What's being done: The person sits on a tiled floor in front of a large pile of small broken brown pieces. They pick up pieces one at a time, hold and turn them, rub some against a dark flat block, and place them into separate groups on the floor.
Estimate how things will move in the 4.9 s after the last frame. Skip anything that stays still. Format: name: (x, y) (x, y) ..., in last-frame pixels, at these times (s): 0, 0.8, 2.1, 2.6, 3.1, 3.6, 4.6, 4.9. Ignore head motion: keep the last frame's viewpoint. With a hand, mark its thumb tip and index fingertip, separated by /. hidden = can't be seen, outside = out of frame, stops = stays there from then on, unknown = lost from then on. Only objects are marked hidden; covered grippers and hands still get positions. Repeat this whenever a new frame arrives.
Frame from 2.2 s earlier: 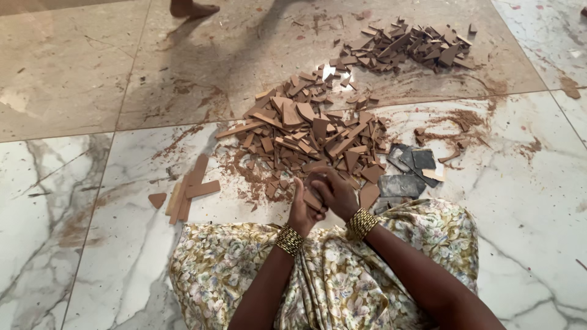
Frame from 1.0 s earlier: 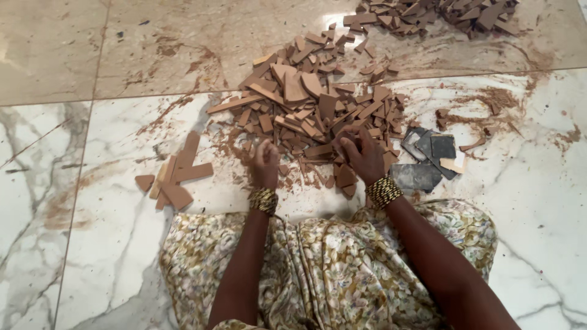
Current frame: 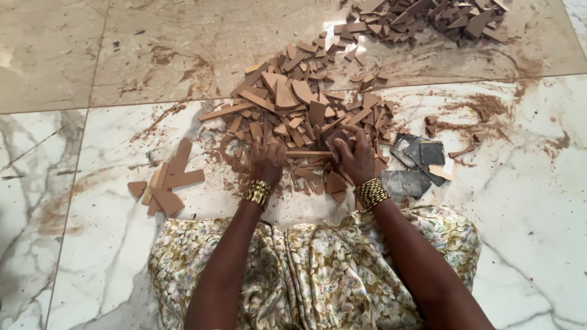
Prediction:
dark brown sanding pad: (338, 140) (323, 129) hidden (343, 135) (318, 167) (328, 157) (358, 151) (339, 166)
long brown strip: (307, 154) (312, 153) (332, 134) (335, 146) (300, 150) (272, 147) (201, 178) (177, 241)
left hand: (283, 149)/(282, 145) (305, 166)/(308, 160) (312, 165)/(311, 154) (318, 141)/(316, 135) (268, 120)/(281, 115) (279, 145)/(291, 151) (214, 176)/(228, 180) (240, 169)/(231, 160)
right hand: (336, 135)/(345, 120) (320, 128)/(325, 121) (372, 90)/(369, 91) (339, 122)/(329, 125) (318, 162)/(312, 164) (322, 157)/(316, 156) (351, 143)/(356, 149) (329, 163)/(333, 163)

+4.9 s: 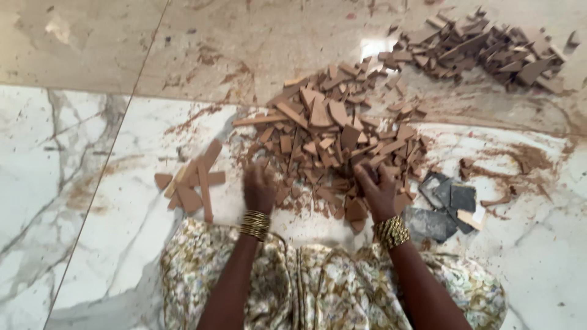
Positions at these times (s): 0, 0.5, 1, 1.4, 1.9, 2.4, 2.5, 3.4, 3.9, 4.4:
dark brown sanding pad: (369, 174) (356, 193) (375, 181) (366, 179) (361, 224) (323, 214) (313, 212) (245, 195) (225, 200) (237, 192)
narrow brown strip: hidden (294, 166) (351, 210) (347, 204) (292, 202) (321, 182) (326, 177) (224, 188) (199, 199) (212, 189)
large pile of brown pieces: (335, 135) (335, 135) (335, 135) (335, 135) (335, 135) (341, 149) (345, 147) (371, 121) stops
left hand: (270, 161)/(263, 150) (301, 182)/(303, 183) (344, 222)/(344, 221) (343, 215)/(344, 220) (302, 216)/(286, 211) (320, 189)/(311, 184) (327, 182)/(319, 177) (238, 199)/(243, 199) (218, 203)/(220, 196) (230, 197)/(224, 191)
right hand: (359, 169)/(362, 171) (356, 181)/(353, 180) (364, 175)/(371, 162) (365, 175)/(380, 155) (361, 233)/(356, 230) (347, 204)/(352, 198) (347, 196)/(352, 188) (339, 264)/(321, 248) (260, 242)/(250, 213) (304, 253)/(292, 236)

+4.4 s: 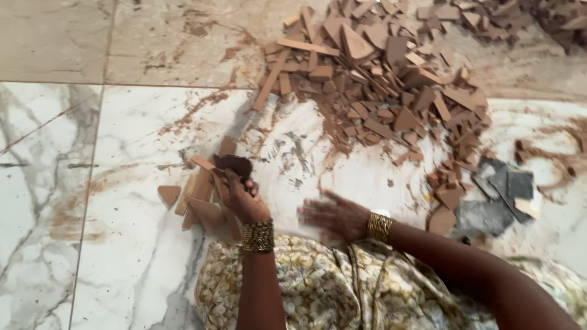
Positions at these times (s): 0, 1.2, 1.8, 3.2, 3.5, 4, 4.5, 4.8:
dark brown sanding pad: (233, 166) (249, 167) (250, 166) (323, 177) (313, 154) (354, 82) (306, 150) (319, 147)
narrow brown strip: (205, 165) (227, 163) (229, 162) (306, 169) (292, 148) (324, 75) (285, 148) (299, 142)
worn gray sandpaper sheets: (493, 179) (543, 154) (453, 102) (479, 126) stops
left hand: (227, 171)/(218, 165) (244, 171)/(249, 173) (247, 171)/(243, 165) (318, 169)/(318, 174) (303, 147)/(307, 157) (344, 79)/(346, 82) (301, 138)/(303, 139) (312, 140)/(315, 144)
right hand: (311, 221)/(296, 205) (549, 124)/outside (433, 79)/(443, 74) (367, 212)/(353, 183) (397, 110)/(380, 95) (518, 153)/(486, 131) (420, 168)/(408, 150) (379, 149)/(373, 135)

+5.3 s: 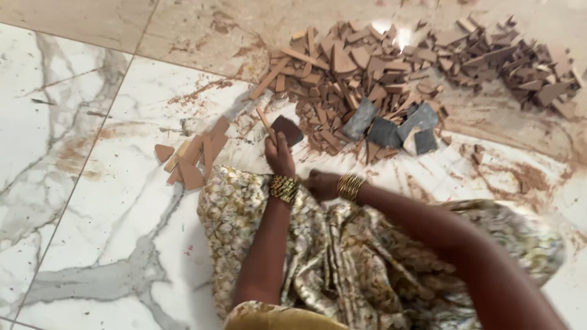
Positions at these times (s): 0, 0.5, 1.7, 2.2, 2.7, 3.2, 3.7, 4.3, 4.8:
dark brown sanding pad: (287, 131) (319, 123) (315, 160) (347, 171) (337, 154) (326, 161) (332, 160) (371, 130) (341, 141)
narrow brown strip: (266, 124) (300, 105) (297, 152) (321, 163) (350, 166) (357, 162) hidden hidden hidden
light gray sandpaper sheet: (360, 119) (360, 119) (360, 119) (360, 119) (360, 119) (360, 119) (353, 129) (369, 129) (379, 127)
left hand: (279, 126)/(282, 132) (311, 116)/(310, 112) (310, 157)/(312, 162) (320, 173)/(325, 178) (328, 156)/(342, 172) (332, 155)/(320, 152) (322, 146)/(322, 148) (340, 156)/(329, 154) (329, 148)/(332, 170)
right hand: (300, 197)/(292, 189) (301, 206)/(302, 205) (345, 192)/(340, 186) (345, 171)/(346, 161) (358, 148)/(354, 148) (360, 153)/(357, 146) (341, 159)/(345, 143) (385, 132)/(383, 127) (344, 148)/(349, 132)

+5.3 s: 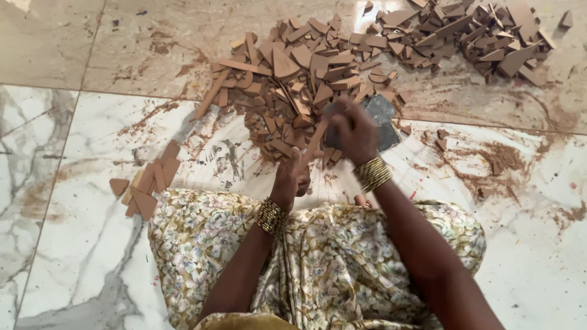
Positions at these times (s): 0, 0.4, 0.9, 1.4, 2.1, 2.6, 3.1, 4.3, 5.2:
dark brown sanding pad: (334, 114) (312, 145) (343, 128) (311, 144) (322, 137) (302, 160) hidden (359, 120) (339, 141)
narrow brown strip: (315, 142) (320, 128) (314, 139) (317, 129) (306, 135) (294, 140) hidden (158, 159) (148, 177)
left hand: (292, 149)/(310, 167) (312, 156)/(317, 155) (310, 158)/(314, 145) (311, 158)/(317, 155) (311, 151)/(312, 146) (283, 128)/(296, 126) (305, 139)/(307, 137) (190, 148)/(197, 152) (229, 126)/(217, 124)
right hand: (338, 119)/(340, 102) (318, 143)/(320, 129) (341, 129)/(353, 110) (315, 134)/(314, 130) (320, 134)/(321, 134) (298, 163)/(304, 171) (311, 149)/(311, 142) (357, 113)/(360, 104) (335, 151)/(341, 126)

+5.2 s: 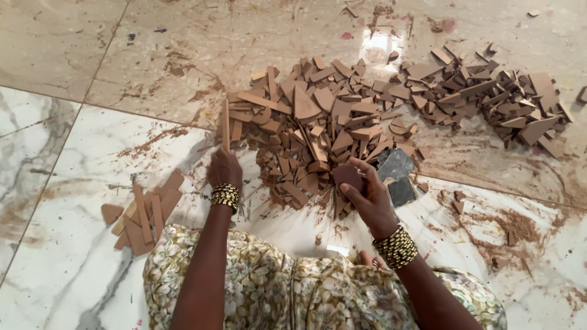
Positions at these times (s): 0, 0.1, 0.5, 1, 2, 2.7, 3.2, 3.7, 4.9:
dark brown sanding pad: (348, 177) (347, 175) (341, 166) (384, 135) (329, 160) (316, 171) (368, 140) (396, 124) (334, 166)
long brown strip: (226, 126) (232, 136) (322, 191) (347, 178) (322, 195) (319, 202) (340, 181) (343, 168) (352, 154)
left hand: (234, 145)/(221, 142) (234, 154)/(235, 151) (326, 194)/(334, 193) (313, 199)/(322, 191) (307, 181)/(315, 201) (305, 184)/(311, 203) (307, 181)/(329, 187) (314, 193)/(321, 193) (318, 183)/(324, 190)
right hand: (343, 187)/(351, 162) (344, 182)/(351, 158) (335, 169)/(345, 150) (373, 129)/(376, 123) (332, 169)/(338, 157) (323, 178)/(322, 163) (368, 141)/(373, 134) (398, 123)/(397, 118) (339, 164)/(337, 162)

